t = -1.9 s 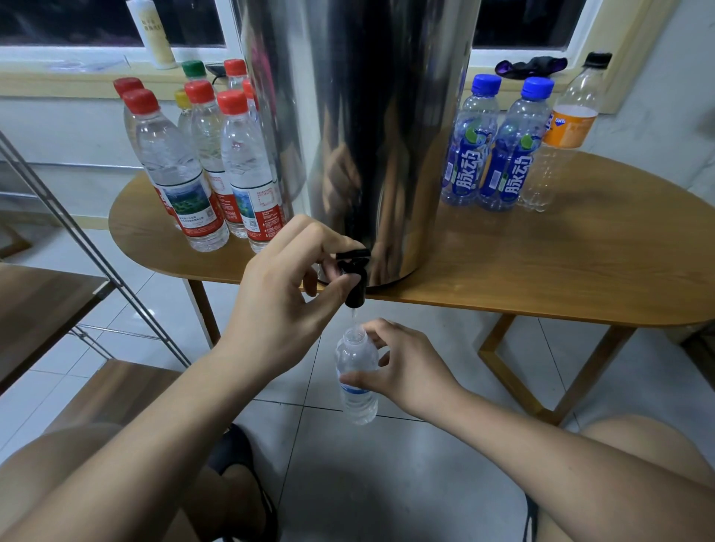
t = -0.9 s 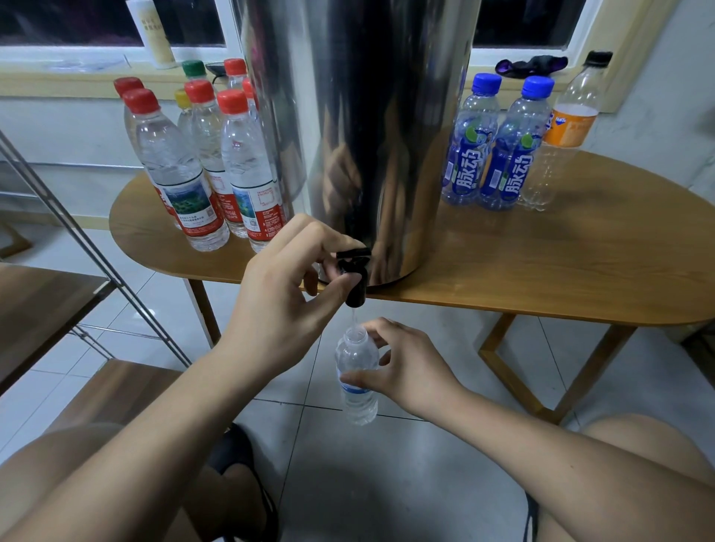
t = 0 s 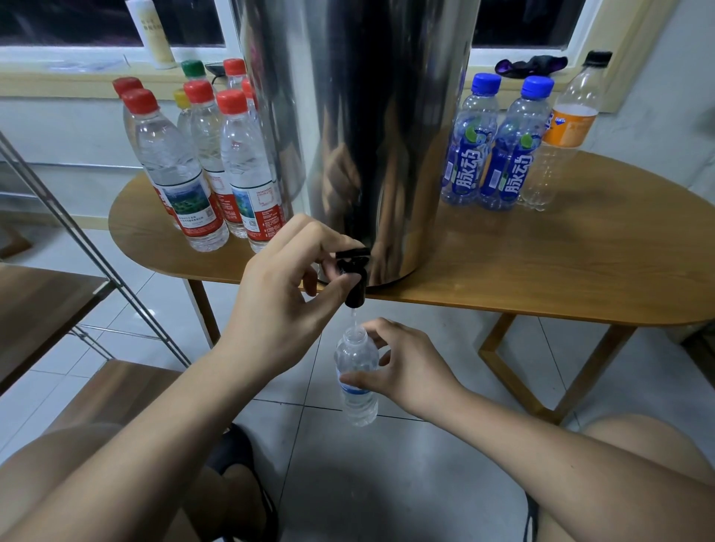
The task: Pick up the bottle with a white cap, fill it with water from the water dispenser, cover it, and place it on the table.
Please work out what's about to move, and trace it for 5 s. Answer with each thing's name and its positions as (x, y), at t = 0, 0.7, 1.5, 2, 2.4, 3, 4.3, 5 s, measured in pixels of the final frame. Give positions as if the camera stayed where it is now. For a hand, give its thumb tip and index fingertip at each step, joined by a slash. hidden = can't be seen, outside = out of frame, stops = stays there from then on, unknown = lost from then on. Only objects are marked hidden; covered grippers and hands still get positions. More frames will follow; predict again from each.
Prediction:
small clear bottle with light blue label: (357, 377) (357, 378) (361, 376) (371, 382) (400, 383) (395, 400) stops
white bottle cap: hidden hidden (278, 268) (281, 276) (331, 336) (390, 346) (393, 352) (391, 355)
left hand: (349, 275)/(350, 254) (349, 275)/(348, 253) (292, 271)/(287, 245) (289, 276)/(285, 269) (338, 346)/(329, 324) (395, 367)/(387, 337) (412, 368)/(375, 345) (413, 376)/(371, 355)
right hand: (341, 376)/(357, 334) (340, 376)/(356, 335) (345, 375)/(360, 334) (362, 378)/(371, 336) (387, 380)/(394, 336) (382, 401)/(388, 357) (381, 404)/(401, 377) (380, 404)/(386, 367)

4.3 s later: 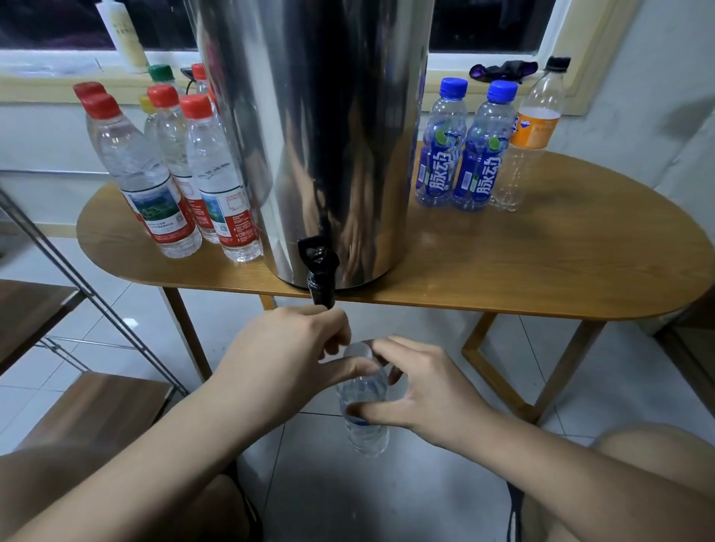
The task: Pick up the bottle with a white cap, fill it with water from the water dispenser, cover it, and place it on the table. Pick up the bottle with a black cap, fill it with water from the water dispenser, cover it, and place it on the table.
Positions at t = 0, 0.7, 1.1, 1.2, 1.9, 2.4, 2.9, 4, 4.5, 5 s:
small clear bottle with light blue label: (364, 405) (365, 403) (374, 393) (380, 387) (392, 380) (312, 334) (204, 206) (202, 183) stops
white bottle cap: (357, 353) (356, 357) (369, 348) (379, 337) (404, 318) (326, 265) (174, 118) (172, 106) stops
left hand: (379, 369)/(344, 347) (380, 377)/(341, 357) (383, 360)/(358, 348) (386, 357)/(365, 339) (387, 414)/(383, 370) (313, 375)/(307, 326) (234, 242)/(213, 224) (233, 246)/(204, 236) (299, 292)/(286, 296) (321, 317)/(308, 321)
right hand: (353, 406)/(372, 379) (351, 406)/(358, 369) (359, 400)/(364, 357) (367, 388)/(370, 340) (387, 374)/(392, 318) (391, 343)/(384, 322) (369, 377)/(366, 359) (385, 360)/(379, 344) (455, 268)/(455, 265) (503, 187)/(551, 166)

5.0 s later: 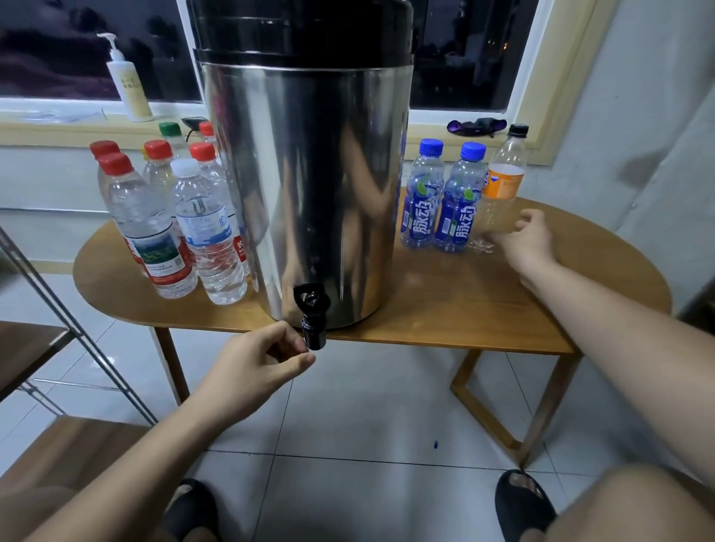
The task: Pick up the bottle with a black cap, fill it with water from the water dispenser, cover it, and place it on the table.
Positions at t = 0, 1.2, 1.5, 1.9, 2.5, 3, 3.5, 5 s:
clear bottle with orange label: (499, 190) (479, 237) (422, 286) (357, 392) (345, 425) (355, 444) (357, 419) (344, 414)
black bottle cap: (518, 131) (503, 161) (436, 203) (336, 327) (313, 383) (309, 386) (305, 373) (293, 372)
left hand: (312, 356)/(300, 360) (310, 362)/(302, 361) (304, 366)/(296, 361) (315, 383)/(308, 371) (319, 399)/(316, 384) (301, 395)/(318, 380) (312, 381)/(309, 370) (299, 394)/(299, 362)
right hand: (478, 232)/(520, 214) (453, 283)/(463, 270) (402, 346)/(408, 314) (361, 439)/(364, 399) (346, 452)/(342, 384) (348, 462)/(343, 403) (343, 444)/(346, 379) (329, 437)/(338, 374)

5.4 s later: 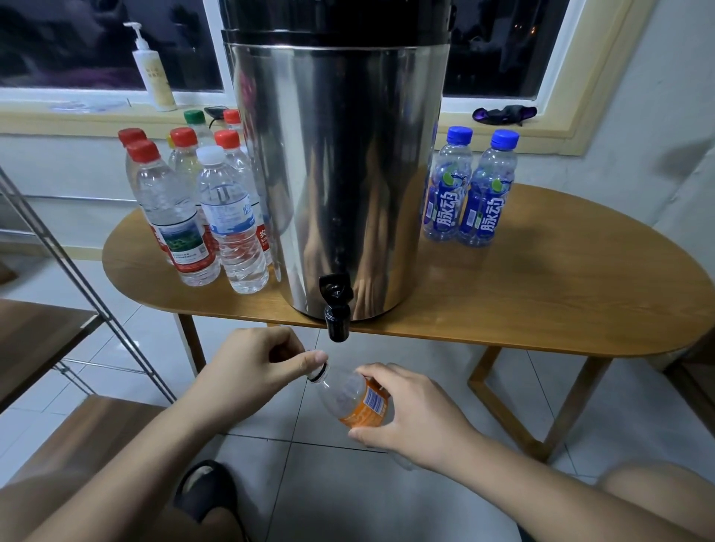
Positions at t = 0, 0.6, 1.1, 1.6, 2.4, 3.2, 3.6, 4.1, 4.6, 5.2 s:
clear bottle with orange label: (366, 408) (370, 404) (366, 402) (357, 401) (350, 411) stops
black bottle cap: (309, 362) (277, 306) (279, 307) hidden hidden hidden hidden hidden hidden hidden
black dispenser tap lever: (335, 288) (335, 288) (335, 288) (337, 287) (343, 298) stops
left hand: (323, 353)/(298, 369) (289, 315)/(280, 297) (294, 309)/(284, 290) (336, 309)/(326, 288) (336, 311)/(322, 314) stops
right hand: (348, 430)/(357, 365) (355, 419)/(368, 367) (351, 417)/(366, 362) (345, 414)/(358, 355) (336, 425)/(349, 368) stops

